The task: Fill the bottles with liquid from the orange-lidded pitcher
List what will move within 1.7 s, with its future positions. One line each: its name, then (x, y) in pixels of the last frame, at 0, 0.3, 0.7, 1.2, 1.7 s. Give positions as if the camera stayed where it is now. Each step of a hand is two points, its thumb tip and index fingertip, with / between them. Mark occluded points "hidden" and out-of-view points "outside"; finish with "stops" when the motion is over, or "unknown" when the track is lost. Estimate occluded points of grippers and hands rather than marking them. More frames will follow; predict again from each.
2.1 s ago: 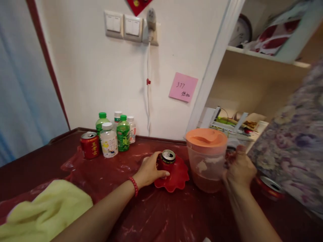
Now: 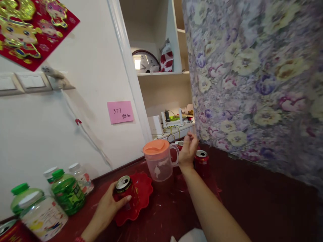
red can with black rim: (125, 193) (125, 192) (126, 192) (121, 205) (134, 209)
right hand: (189, 138)/(189, 134) (236, 126)/(227, 122) (219, 114)/(214, 118) (109, 215)/(118, 175) (125, 233)/(131, 192)

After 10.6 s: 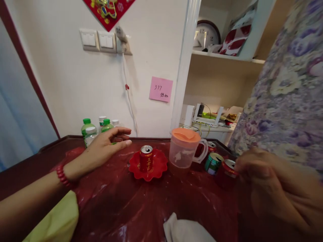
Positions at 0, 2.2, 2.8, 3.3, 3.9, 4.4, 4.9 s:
clear pitcher with orange lid: (183, 151) (180, 155) (178, 154) (175, 157) (173, 157) stops
left hand: (132, 140)/(130, 132) (143, 166)/(147, 149) (142, 167)/(147, 148) (143, 166)/(146, 149) (143, 169)/(146, 153) (144, 172)/(148, 152) (145, 174)/(147, 155)
right hand: (251, 162)/(247, 184) (204, 142)/(200, 153) (202, 135)/(201, 148) (192, 133)/(195, 147) (183, 135)/(189, 148) (178, 137)/(187, 149) (177, 138)/(187, 150)

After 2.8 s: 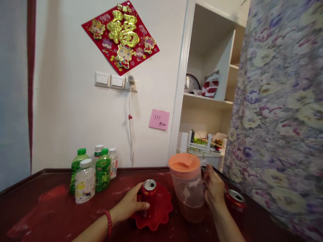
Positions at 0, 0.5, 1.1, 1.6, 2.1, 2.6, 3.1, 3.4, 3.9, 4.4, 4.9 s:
clear pitcher with orange lid: (188, 188) (186, 191) (184, 192) (182, 192) (184, 193) (181, 191) (182, 186) (181, 188) (181, 186) stops
left hand: (151, 207)/(152, 181) (150, 206)/(151, 183) (150, 211)/(151, 187) (151, 214)/(153, 187) (152, 218)/(152, 190) (153, 219)/(152, 193) (152, 217)/(151, 191) stops
right hand: (208, 165)/(209, 178) (200, 164)/(203, 178) (192, 166)/(197, 179) (188, 168)/(197, 181) (187, 170)/(197, 182) (186, 169)/(193, 178) (185, 163)/(194, 175) (184, 164)/(196, 175) (184, 163)/(196, 174) stops

